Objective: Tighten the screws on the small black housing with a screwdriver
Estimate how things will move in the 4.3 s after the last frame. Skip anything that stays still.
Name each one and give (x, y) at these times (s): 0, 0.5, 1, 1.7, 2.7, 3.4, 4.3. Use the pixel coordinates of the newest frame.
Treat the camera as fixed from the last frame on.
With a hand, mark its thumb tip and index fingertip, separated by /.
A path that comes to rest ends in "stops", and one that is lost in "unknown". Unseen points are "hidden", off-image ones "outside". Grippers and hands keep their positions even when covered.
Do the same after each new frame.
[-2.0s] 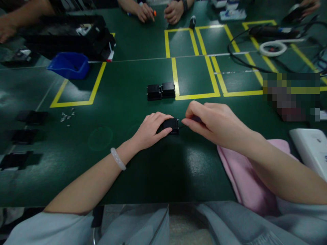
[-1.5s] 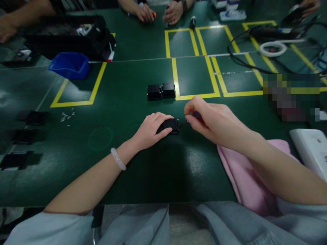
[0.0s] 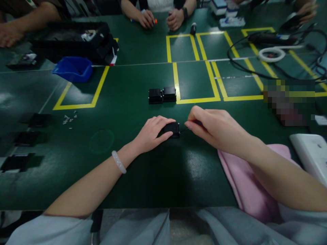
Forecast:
right hand: (186, 124)/(191, 126) (190, 123)/(187, 117) (187, 124)/(189, 122) (189, 124)/(188, 121) (190, 123)/(183, 114) (190, 122)/(187, 118) (187, 125)/(188, 123)

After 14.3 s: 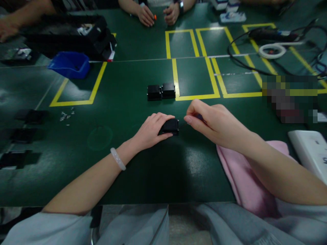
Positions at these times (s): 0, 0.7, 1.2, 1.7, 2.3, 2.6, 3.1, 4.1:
right hand: (185, 119)/(191, 120) (185, 119)/(189, 119) (186, 118)/(189, 118) (186, 118)/(190, 119) (187, 118)/(189, 117) (188, 118)/(189, 116) (193, 119)/(188, 114) (190, 116)/(188, 113)

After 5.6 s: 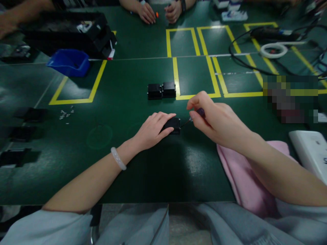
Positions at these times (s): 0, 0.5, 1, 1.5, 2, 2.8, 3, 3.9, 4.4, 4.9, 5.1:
right hand: (192, 113)/(188, 111) (189, 116)/(189, 115) (189, 115)/(190, 115) (192, 116)/(187, 110) (187, 119)/(189, 117) (188, 117)/(189, 116) (186, 117)/(190, 118) (192, 117)/(188, 114) (191, 117)/(189, 115) (190, 118)/(190, 117) (187, 118)/(191, 118)

